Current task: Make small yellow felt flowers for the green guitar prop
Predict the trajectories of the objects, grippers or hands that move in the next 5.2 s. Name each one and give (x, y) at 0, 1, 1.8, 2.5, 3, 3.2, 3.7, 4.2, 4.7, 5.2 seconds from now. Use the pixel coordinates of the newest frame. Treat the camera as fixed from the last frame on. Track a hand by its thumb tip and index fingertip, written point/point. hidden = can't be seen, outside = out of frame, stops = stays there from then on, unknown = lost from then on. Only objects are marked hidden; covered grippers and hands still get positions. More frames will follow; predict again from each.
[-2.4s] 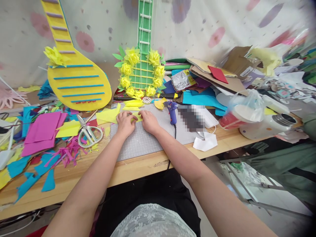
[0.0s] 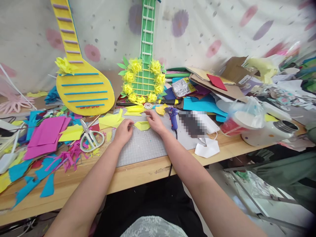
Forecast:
left hand: (130, 128)/(134, 124) (136, 127)/(139, 122) (135, 124)/(135, 118) (134, 125)/(140, 125) (137, 124)/(139, 122) (137, 124)/(139, 122) (136, 124)/(139, 122) (139, 123)/(139, 125) (135, 125)/(139, 125) (130, 118)/(134, 114)
right hand: (149, 118)/(144, 113) (150, 124)/(142, 120) (147, 122)/(144, 115) stops

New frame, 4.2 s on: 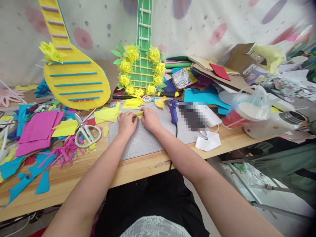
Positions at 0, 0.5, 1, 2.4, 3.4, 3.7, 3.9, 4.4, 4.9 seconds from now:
left hand: (137, 118)/(137, 119) (133, 119)/(137, 119) (127, 112)/(131, 108) (138, 116)/(137, 112) (132, 120)/(135, 119) (135, 119)/(137, 117) (139, 114)/(137, 115) (141, 116)/(139, 116) (141, 114)/(140, 115)
right hand: (144, 115)/(141, 111) (146, 116)/(140, 111) (148, 115)/(143, 110) (143, 114)/(140, 112) (141, 119)/(141, 116) (141, 117)/(140, 115) (141, 111)/(144, 104) stops

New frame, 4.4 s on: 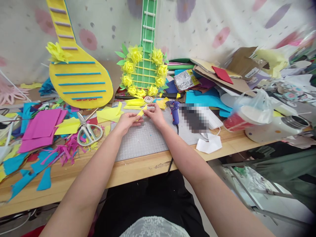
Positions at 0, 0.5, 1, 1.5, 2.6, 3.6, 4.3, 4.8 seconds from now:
left hand: (142, 116)/(141, 116) (142, 114)/(141, 115) (143, 113)/(142, 115) (146, 117)/(142, 118) (145, 113)/(144, 115) (142, 116)/(140, 119) (144, 116)/(140, 114) (138, 111)/(136, 112)
right hand: (143, 110)/(148, 107) (142, 110)/(147, 107) (142, 109)/(147, 106) (141, 110)/(147, 105) (144, 110)/(147, 104) (148, 107)/(154, 104) stops

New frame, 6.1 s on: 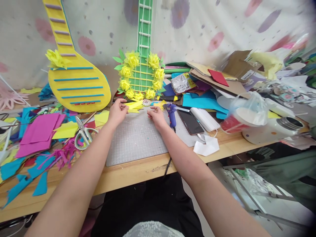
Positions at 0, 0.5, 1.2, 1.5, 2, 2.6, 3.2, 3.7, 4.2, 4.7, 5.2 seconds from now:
yellow felt petal piece: (103, 118) (113, 118) (114, 115) (105, 106) (140, 122) (133, 119) (134, 119) (135, 120) (135, 120) (136, 120) (132, 121)
thin yellow felt strip: (117, 111) (117, 111) (117, 110) (113, 103) (111, 108) stops
left hand: (128, 107)/(127, 102) (109, 115)/(111, 112) (110, 117)/(110, 116) (109, 103)/(108, 104) (139, 126)/(139, 120) (128, 119)/(123, 112) (127, 120)/(122, 112) (128, 120)/(128, 118) (133, 120)/(130, 119) (135, 121)/(129, 119) (131, 121)/(128, 119)
right hand: (148, 111)/(151, 108) (147, 112)/(150, 109) (147, 113)/(149, 111) (147, 113)/(149, 110) (147, 122)/(140, 116) (144, 119)/(143, 112) (145, 119)/(144, 113) (145, 117)/(143, 116) (144, 118)/(143, 116) (147, 119)/(146, 115) (139, 120)/(136, 119)

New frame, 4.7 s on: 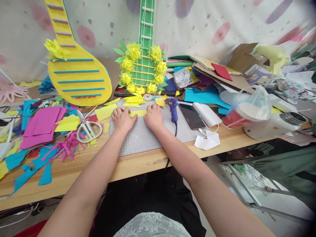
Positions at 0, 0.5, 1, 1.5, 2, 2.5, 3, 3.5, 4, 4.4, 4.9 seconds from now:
left hand: (136, 115)/(130, 114) (132, 116)/(129, 114) (131, 116)/(130, 109) (133, 116)/(134, 111) (124, 107)/(124, 106) (139, 116)/(134, 106) (138, 116)/(139, 107) (139, 116)/(140, 112) (133, 113)/(132, 108) (133, 117)/(134, 116) (133, 119)/(134, 118)
right hand: (148, 113)/(148, 110) (140, 114)/(137, 113) (141, 114)/(139, 107) (141, 114)/(137, 111) (139, 111)/(137, 114) (151, 111)/(145, 106) (147, 112)/(143, 105) (147, 114)/(142, 114) (144, 115)/(139, 117) (141, 118)/(137, 119) (138, 117)/(139, 117)

